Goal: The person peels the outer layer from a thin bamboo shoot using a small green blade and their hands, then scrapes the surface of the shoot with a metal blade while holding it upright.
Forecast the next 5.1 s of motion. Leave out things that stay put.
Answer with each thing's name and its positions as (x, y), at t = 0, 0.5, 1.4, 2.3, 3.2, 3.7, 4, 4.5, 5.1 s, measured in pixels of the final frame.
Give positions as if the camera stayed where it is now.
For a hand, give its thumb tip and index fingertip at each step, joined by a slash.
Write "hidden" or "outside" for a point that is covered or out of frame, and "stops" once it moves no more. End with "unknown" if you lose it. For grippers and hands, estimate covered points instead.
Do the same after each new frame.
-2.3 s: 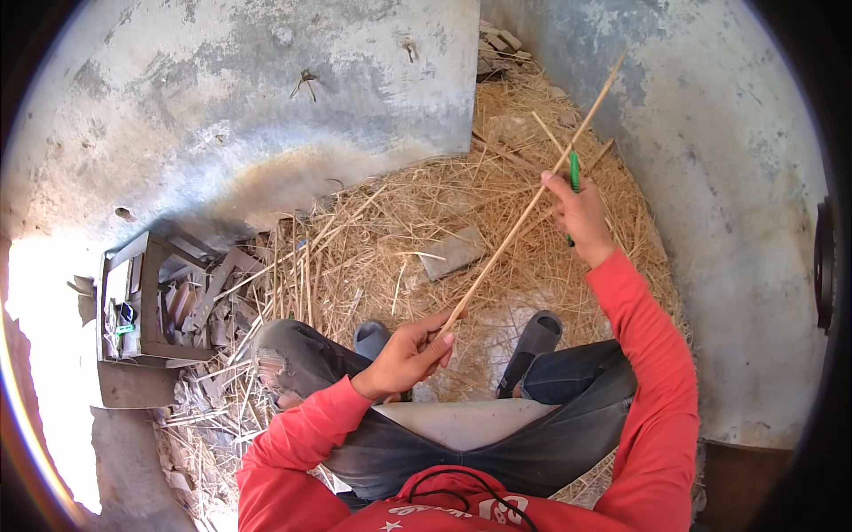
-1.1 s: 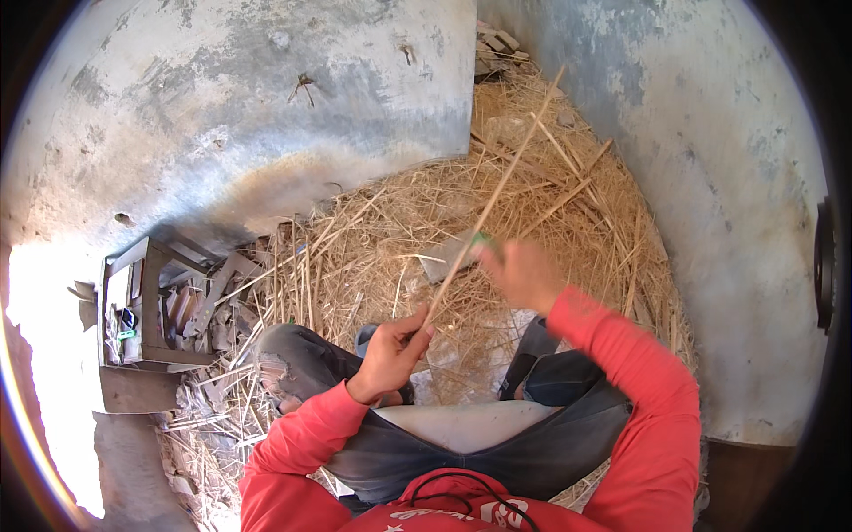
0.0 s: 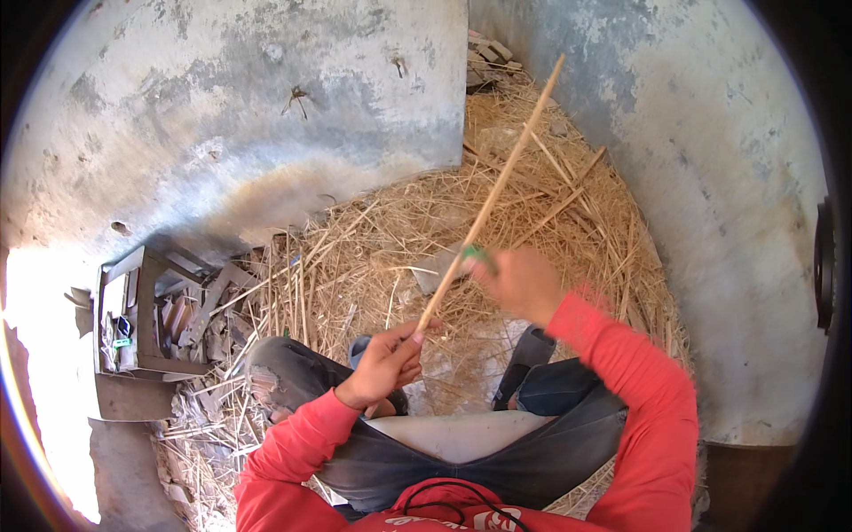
long thin bamboo stick: (479, 222) (473, 229) (457, 218) (464, 226) (512, 237) (511, 246) (476, 244) (448, 261) (446, 274)
green utility knife: (479, 257) (458, 290) (459, 279) (464, 270) (619, 206) (555, 208) (488, 278) (452, 311) (473, 263)
left hand: (422, 336)/(441, 326) (422, 334)/(440, 325) (412, 317)/(426, 292) (413, 327)/(433, 306) (424, 363)/(450, 340) (456, 349)/(479, 334) (442, 325)/(461, 311) (420, 326)/(441, 314) (421, 336)/(433, 314)
right hand: (473, 264)/(493, 273) (454, 280)/(480, 286) (457, 271)/(474, 273) (454, 282)/(472, 282) (620, 161)/(596, 178) (533, 203)/(518, 220) (474, 287)/(483, 285) (447, 306)/(468, 303) (459, 281)/(471, 270)

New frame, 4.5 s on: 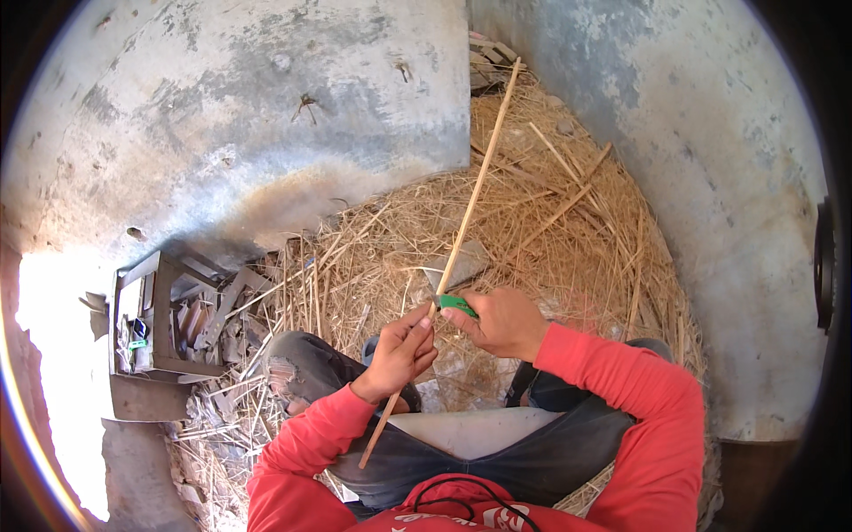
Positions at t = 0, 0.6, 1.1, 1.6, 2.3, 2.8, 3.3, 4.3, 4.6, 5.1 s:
long thin bamboo stick: (453, 257) (451, 270) (474, 283) (465, 280) (493, 291) (498, 287) (500, 281) (454, 335) (434, 306) (468, 295)
green utility knife: (458, 305) (477, 259) (556, 184) (546, 175) (581, 192) (584, 177) (606, 176) (618, 164) (581, 186) (520, 219)
left hand: (427, 319)/(447, 308) (428, 330)/(440, 309) (434, 346)/(451, 330) (414, 349)/(438, 339) (429, 361)/(451, 349) (432, 362)/(452, 349) (435, 367)/(445, 340) (452, 344)/(465, 329) (425, 318)/(448, 300) (454, 331)/(471, 319)
right hand: (452, 300)/(474, 298) (464, 276)/(476, 266) (546, 182)/(558, 200) (535, 182)/(544, 196) (568, 197)/(569, 189) (570, 185)/(569, 190) (595, 149)/(587, 157) (613, 136)/(601, 138) (551, 191)/(560, 183) (494, 230)/(503, 246)

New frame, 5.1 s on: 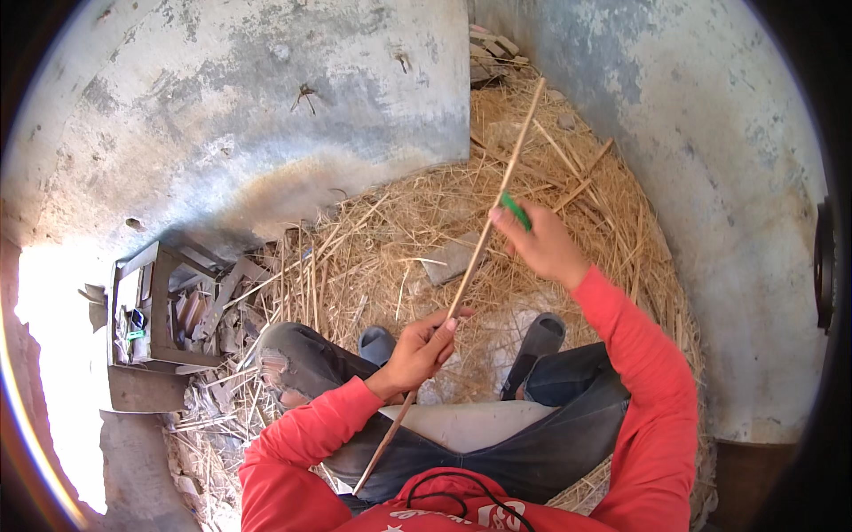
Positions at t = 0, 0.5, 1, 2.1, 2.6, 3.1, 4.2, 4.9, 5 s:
long thin bamboo stick: (463, 286) (429, 281) (443, 297) (456, 297) (438, 296) (427, 297) (427, 305) (432, 300) (435, 308)
green utility knife: (516, 210) (453, 274) (516, 203) (540, 183) (571, 160) (452, 286) (486, 185) (503, 195) (514, 200)
left hand: (449, 321)/(466, 310) (436, 303)/(439, 283) (437, 332)/(437, 312) (438, 340)/(439, 318) (430, 328)/(427, 310) (434, 304)/(441, 296) (436, 309)/(441, 295) (426, 328)/(434, 312) (430, 333)/(437, 316)
right hand: (490, 220)/(499, 237) (444, 281)/(472, 282) (503, 203)/(527, 219) (524, 192)/(523, 198) (547, 151)/(546, 156) (465, 294)/(471, 292) (502, 190)/(508, 195) (489, 208)/(489, 193) (495, 210)/(498, 200)

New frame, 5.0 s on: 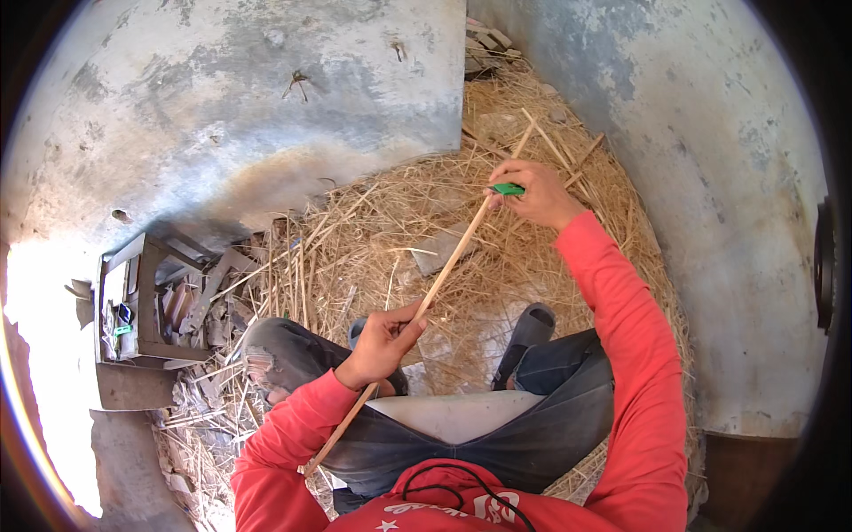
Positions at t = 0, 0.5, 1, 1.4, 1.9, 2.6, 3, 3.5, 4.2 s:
long thin bamboo stick: (429, 298) (442, 297) (443, 309) (426, 289) (443, 331) (449, 263) (504, 235) (485, 239) (499, 181)
green utility knife: (509, 190) (532, 163) (565, 159) (494, 219) (540, 175) (524, 164) (586, 152) (616, 168) (593, 188)
left hand: (424, 323)/(431, 305) (433, 330)/(427, 308) (426, 341)/(428, 316) (427, 314)/(424, 293) (436, 349)/(437, 332) (428, 332)/(434, 306) (399, 475)/(418, 438) (347, 356)/(367, 331) (358, 308)/(376, 282)
right hand: (489, 200)/(493, 190) (507, 172)/(507, 183) (553, 137)/(545, 144) (504, 235)/(513, 232) (550, 187)/(554, 194) (498, 148)/(489, 161) (578, 117)/(561, 122) (626, 133)/(605, 128) (563, 181)/(541, 175)

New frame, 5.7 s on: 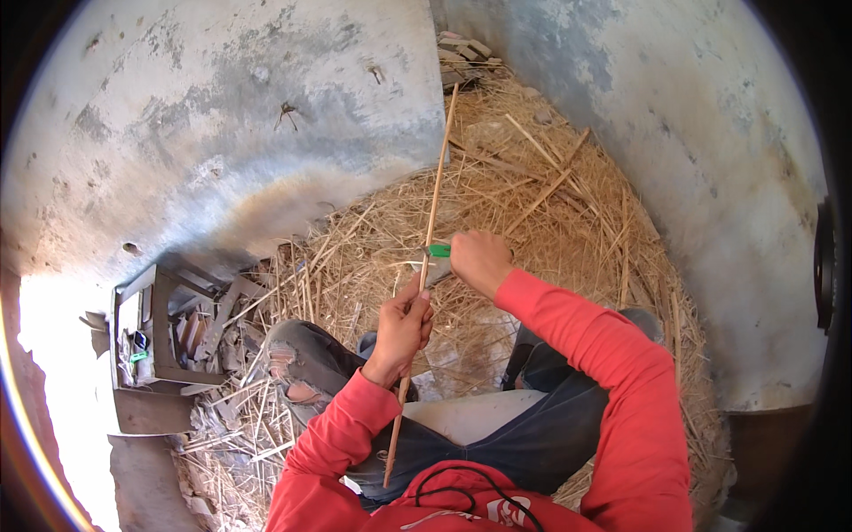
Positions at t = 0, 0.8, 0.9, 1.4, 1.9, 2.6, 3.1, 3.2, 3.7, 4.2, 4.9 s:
long thin bamboo stick: (423, 277) (405, 299) (390, 267) (403, 264) (431, 312) (397, 254) (408, 264) (413, 267) (405, 285) (423, 293) (439, 277)
green utility knife: (441, 250) (604, 151) (607, 151) (422, 263) (494, 181) (506, 155) (455, 239) (436, 263) (424, 263) (587, 144) (511, 179)
left hand: (427, 293)/(428, 274) (392, 354)/(401, 332) (382, 333)/(391, 310) (399, 308)/(404, 283) (421, 354)/(427, 328) (380, 326)/(390, 296) (414, 295)/(414, 264) (418, 293)/(415, 263) (409, 299)/(408, 273) (406, 343)/(417, 317) (413, 323)/(440, 303)
right hand: (457, 252)/(463, 255) (590, 159)/(594, 167) (593, 161)/(601, 167) (440, 264)/(445, 262) (507, 182)/(513, 189) (475, 164)/(489, 175) (452, 254)/(463, 254) (451, 266)/(459, 265) (442, 258)/(448, 263) (579, 159)/(587, 166) (474, 179)/(479, 184)

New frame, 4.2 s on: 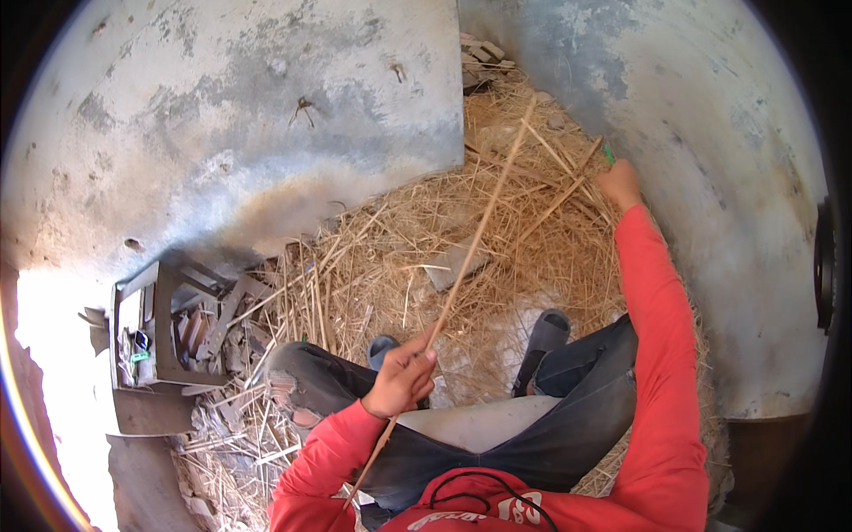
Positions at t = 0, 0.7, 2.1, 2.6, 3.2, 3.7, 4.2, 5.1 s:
long thin bamboo stick: (450, 303) (470, 288) (464, 199) (476, 190) (477, 176) (423, 155) (388, 154) (394, 133)
green utility knife: (608, 156) (543, 191) (491, 234) (507, 222) (501, 235) (496, 249) (663, 238) hidden
left hand: (433, 355)/(443, 327) (444, 335)/(468, 314) (424, 306)/(409, 259) unknown
right hand: (600, 170)/(607, 177) (507, 189)/(511, 195) (458, 260)/(464, 259) (476, 241)/(480, 242) (475, 253)/(473, 249) (489, 260)/(487, 234) (652, 242)/(648, 247) (563, 396)/(562, 404)

